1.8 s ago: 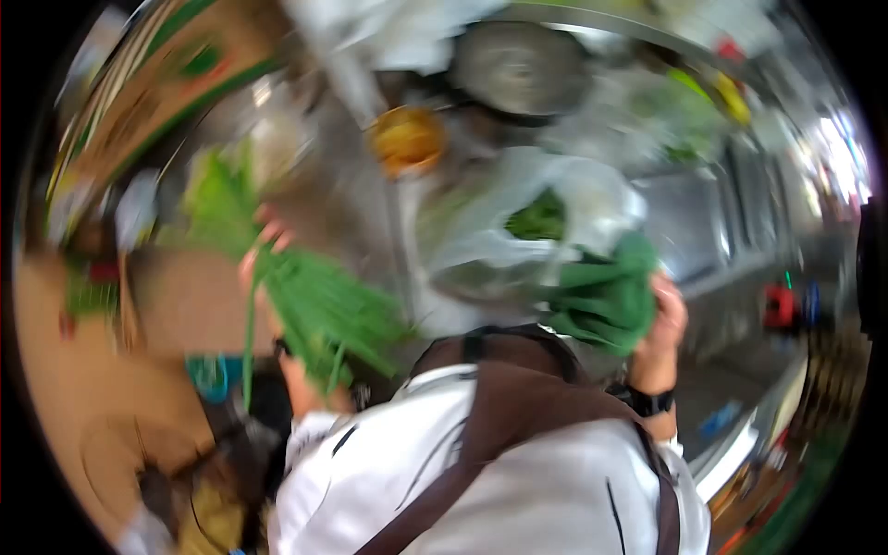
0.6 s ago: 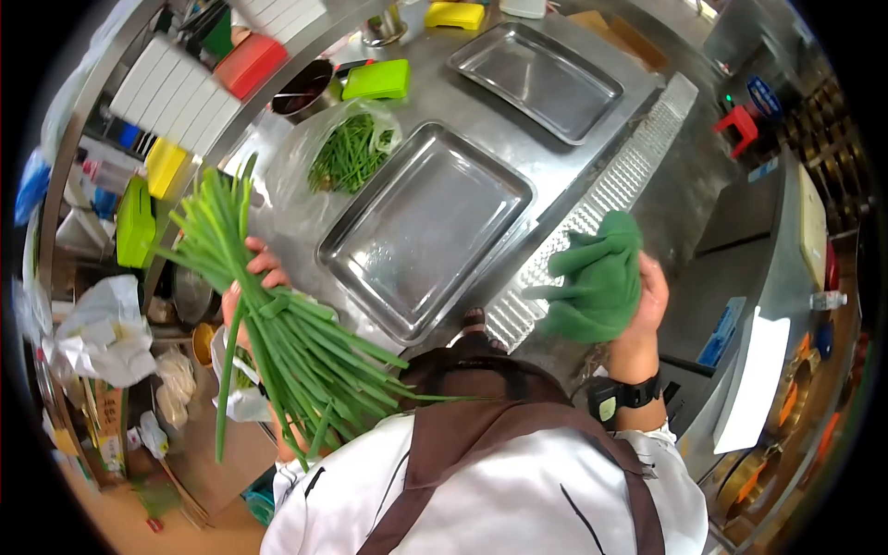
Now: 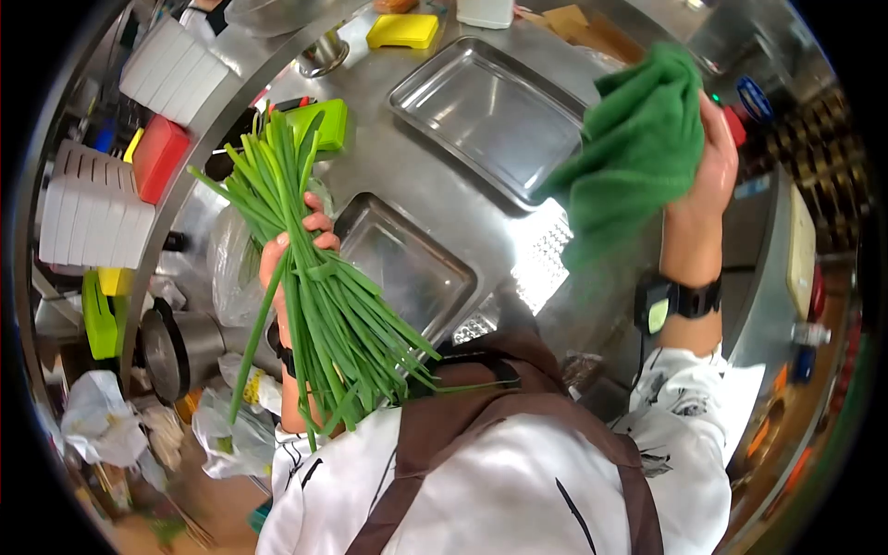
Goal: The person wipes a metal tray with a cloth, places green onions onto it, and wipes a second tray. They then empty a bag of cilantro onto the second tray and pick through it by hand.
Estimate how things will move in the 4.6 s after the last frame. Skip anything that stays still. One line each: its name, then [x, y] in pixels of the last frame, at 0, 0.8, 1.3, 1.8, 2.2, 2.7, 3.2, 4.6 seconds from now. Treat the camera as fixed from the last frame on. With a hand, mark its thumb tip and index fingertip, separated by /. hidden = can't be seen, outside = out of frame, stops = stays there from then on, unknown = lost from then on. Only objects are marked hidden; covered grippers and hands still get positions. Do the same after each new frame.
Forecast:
bunch of green onions: [308, 277] [471, 134] [537, 90] [521, 93] stops
green cloth: [631, 150] [565, 107] [709, 102] [552, 140] [374, 263] [338, 287] [314, 372] [277, 383]
rectangular metal tray: [393, 275] [393, 275] [393, 275] [383, 303] [382, 314] [373, 313] stops
left hand: [289, 235]/[310, 191] [460, 76]/[465, 75] [499, 46]/[485, 63] [320, 361]/[300, 362] [338, 392]/[313, 386] [335, 391]/[308, 386] [321, 390]/[309, 383] [330, 390]/[309, 384]
right hand: [695, 100]/[662, 74] [559, 115]/[542, 103] [732, 94]/[709, 76] [609, 124]/[550, 96] [405, 246]/[386, 217] [342, 287]/[329, 264] [329, 382]/[307, 366] [289, 357]/[271, 359]

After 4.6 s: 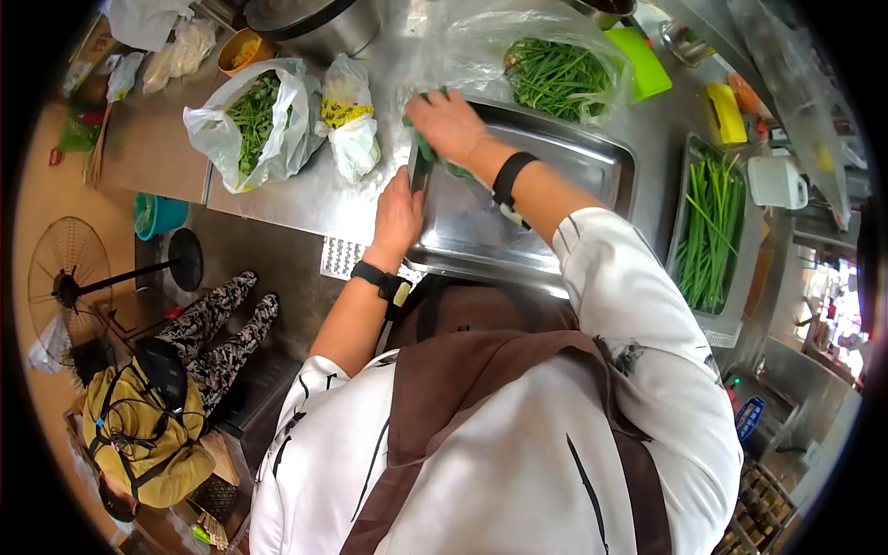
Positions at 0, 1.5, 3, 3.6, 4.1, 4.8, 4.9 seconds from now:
green cloth: [433, 139] [552, 267] [661, 170] [670, 190] stops
rectangular metal tray: [520, 194] [548, 215] [776, 348] stops
white plastic bag with yellow label: [254, 125] [254, 125] [265, 128] [244, 190] [401, 236] [623, 254] [603, 247]
bunch of cilantro: [254, 118] [254, 118] [254, 118] [225, 212] [448, 275] [628, 208] [620, 207]
left hand: [418, 190]/[408, 164] [427, 191]/[422, 173] [226, 137]/[194, 142] [160, 237]/[169, 216] [270, 248]/[314, 243] [687, 256]/[689, 203] [622, 197]/[604, 158]
right hand: [429, 128]/[411, 108] [595, 313]/[601, 290] [639, 198]/[660, 184] [263, 217]/[239, 193] [439, 324]/[437, 246] [663, 277]/[625, 235] [667, 273]/[630, 234]

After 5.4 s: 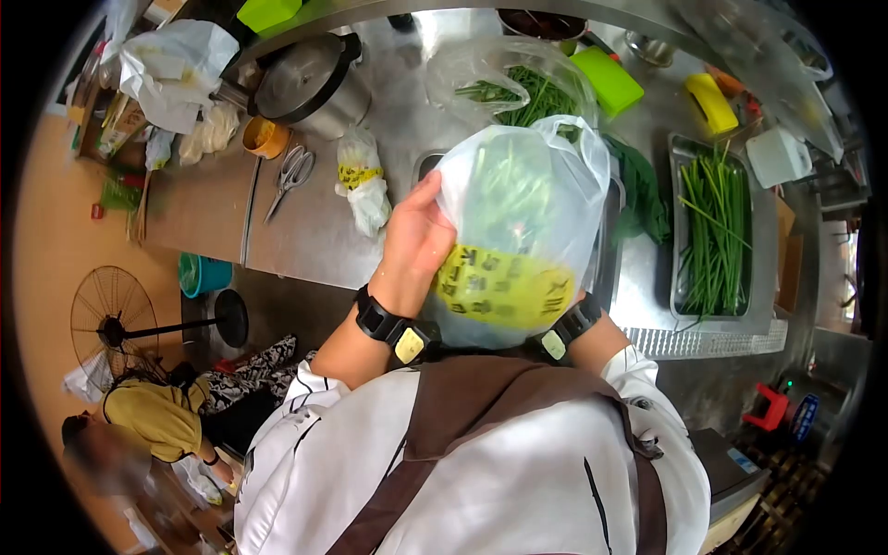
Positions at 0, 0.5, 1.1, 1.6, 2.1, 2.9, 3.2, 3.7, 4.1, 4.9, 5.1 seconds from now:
rectangular metal tray: [606, 243] [606, 243] [606, 243] [606, 243] [606, 243] [473, 242] [474, 241] stops
white plastic bag with yellow label: [516, 233] [501, 207] [422, 216] [354, 271] [335, 258] [307, 293] [323, 289] [341, 292] [370, 280] [364, 366] [379, 362]
bunch of cilantro: [516, 194] [500, 187] [539, 210] [536, 233] [458, 210] stops
left hand: [435, 170]/[453, 159] [433, 188]/[457, 175] [315, 217]/[329, 196] [260, 280]/[270, 266] [235, 279]/[241, 265] [227, 301]/[230, 286] [240, 293]/[240, 278] [266, 274]/[281, 262] [363, 292]/[368, 271] [363, 365]/[381, 350] [379, 362]/[397, 349]
right hand: [553, 228]/[516, 210] [550, 213]/[512, 200] [570, 198]/[534, 181] [583, 199]/[559, 188] [457, 216]/[484, 174] [545, 225]/[562, 203] [555, 218]/[575, 195] [399, 318]/[386, 231] [385, 279]/[369, 256] [439, 241]/[422, 218] [432, 267]/[416, 246]

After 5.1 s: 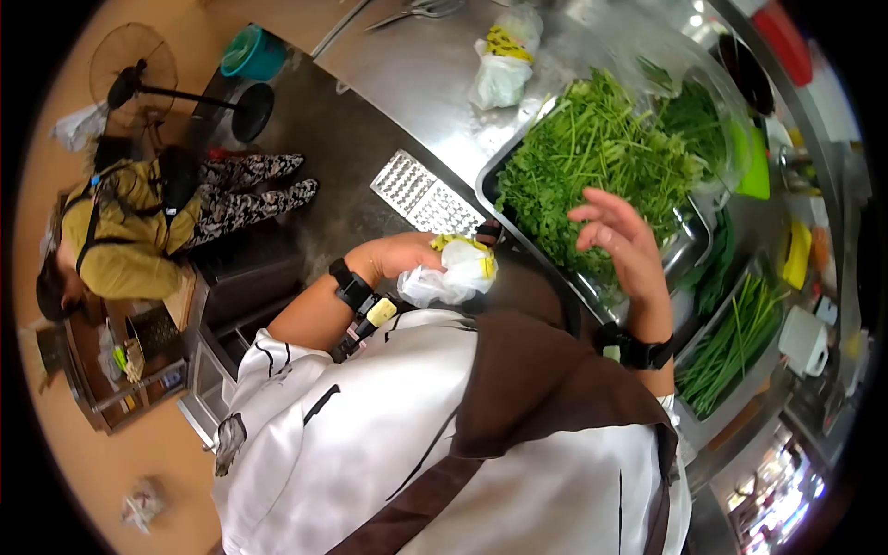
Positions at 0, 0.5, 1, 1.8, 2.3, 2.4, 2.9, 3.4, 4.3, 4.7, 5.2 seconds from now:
white plastic bag with yellow label: [451, 272] [467, 274] [356, 189] [316, 68] [333, 70] [331, 69] hidden hidden hidden hidden hidden
left hand: [447, 269]/[469, 263] [463, 269]/[469, 276] [343, 183]/[342, 181] [324, 72]/[324, 74] [336, 65]/[352, 62] [337, 64]/[351, 60] [334, 60]/[345, 60] [358, 21]/[362, 14] [542, 147]/[552, 125] [537, 144]/[536, 131] [527, 147]/[529, 136]
right hand: [602, 228]/[590, 189] [594, 238]/[580, 200] [607, 227]/[599, 192] [437, 115]/[453, 101] [422, 102]/[435, 89] [426, 104]/[441, 92] [476, 158]/[492, 152] [558, 140]/[562, 135] [661, 184]/[654, 180] [567, 151]/[574, 149] [557, 134]/[567, 124]

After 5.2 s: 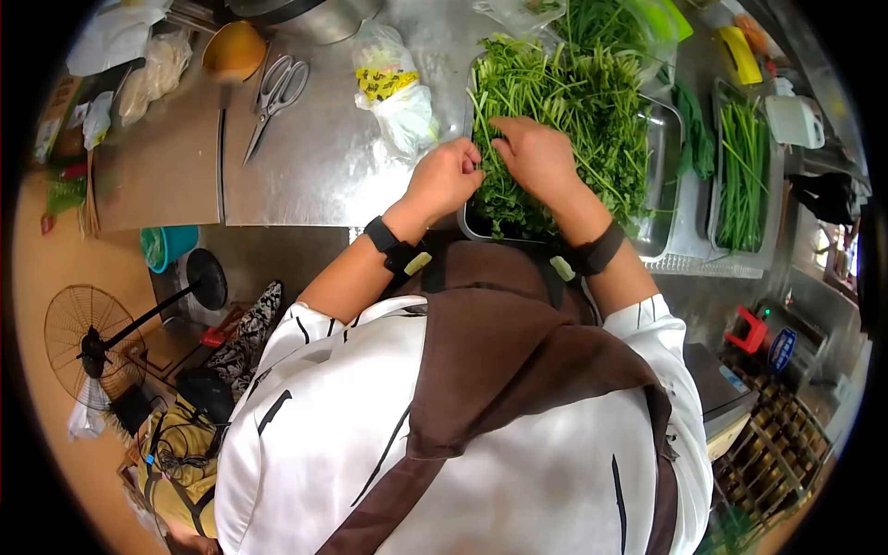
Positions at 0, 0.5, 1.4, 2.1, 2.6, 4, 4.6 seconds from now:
left hand: [479, 170]/[473, 158] [484, 165]/[476, 156] [493, 138]/[493, 139] [485, 151]/[482, 149] [484, 154]/[478, 146] [546, 142]/[554, 138] [521, 139]/[533, 141]
right hand: [500, 140]/[501, 122] [547, 121]/[545, 126] [588, 123]/[580, 122] [618, 139]/[612, 140] [514, 81]/[511, 75] [620, 134]/[616, 133] [557, 165]/[567, 159]

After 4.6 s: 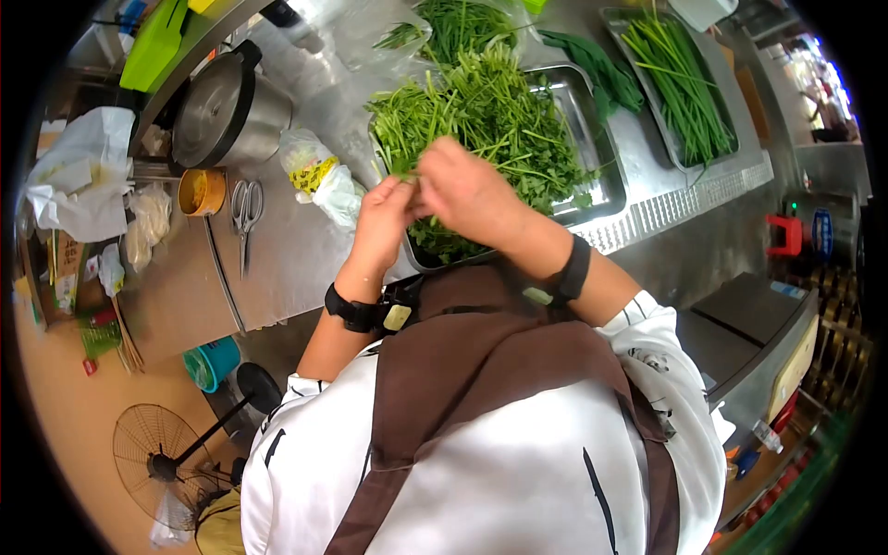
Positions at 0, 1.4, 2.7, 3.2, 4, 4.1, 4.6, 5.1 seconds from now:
left hand: [406, 176]/[422, 171] [413, 164]/[420, 173] [378, 152]/[426, 155] [413, 168]/[423, 171] [427, 162]/[441, 164] [424, 170]/[434, 168] [419, 177]/[430, 175] [445, 161]/[457, 166]
right hand: [429, 184]/[434, 175] [504, 80]/[498, 69] [480, 59]/[478, 54] [504, 71]/[504, 61] [465, 164]/[462, 155] [489, 125]/[486, 116] [527, 89]/[527, 86] [464, 196]/[457, 186]

